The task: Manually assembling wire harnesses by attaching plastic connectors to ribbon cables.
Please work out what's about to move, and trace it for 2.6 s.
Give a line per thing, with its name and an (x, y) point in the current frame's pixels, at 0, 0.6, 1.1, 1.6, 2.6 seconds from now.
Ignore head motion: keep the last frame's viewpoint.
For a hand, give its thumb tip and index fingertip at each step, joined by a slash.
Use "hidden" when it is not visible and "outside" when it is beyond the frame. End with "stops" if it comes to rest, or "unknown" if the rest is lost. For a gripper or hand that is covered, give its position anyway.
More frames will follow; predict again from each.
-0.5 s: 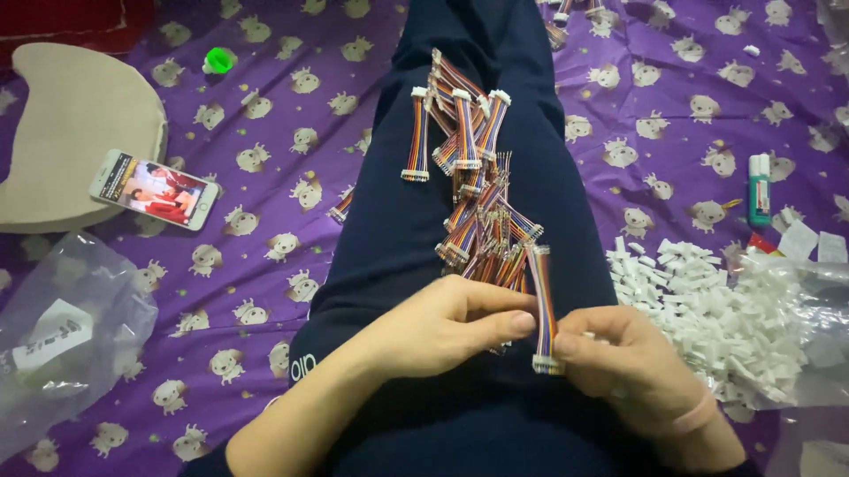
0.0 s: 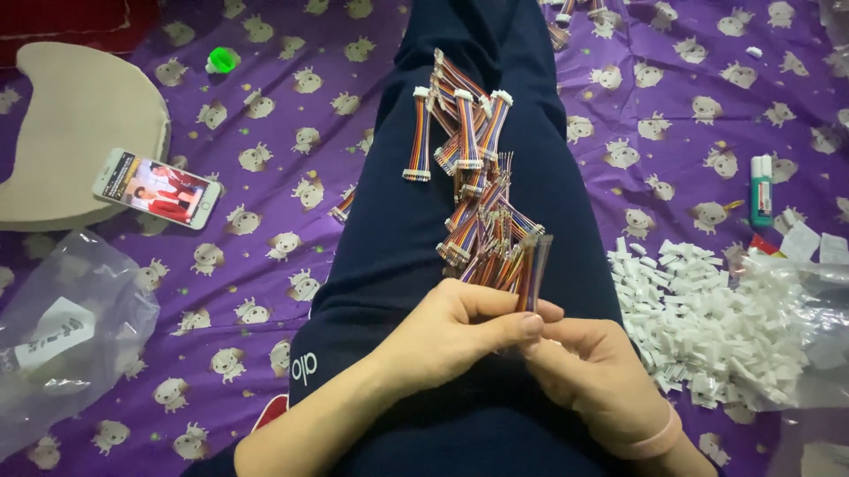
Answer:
multicolored ribbon cable with white end: (531, 291) (490, 344) (470, 366) (496, 329) (478, 344)
small white plastic connector: hidden hidden hidden (527, 304) (495, 346)
handful of white plastic connectors: hidden (595, 385) (573, 372) (561, 362) (562, 370)
left hand: (530, 324)/(551, 320) (519, 306)/(541, 313) (522, 320)/(530, 332) (496, 348)/(511, 361) (476, 361)/(474, 378)
right hand: (532, 341)/(524, 365) (551, 314)/(524, 320) (542, 301)/(526, 304) (535, 309)/(508, 292) (512, 349)/(497, 341)

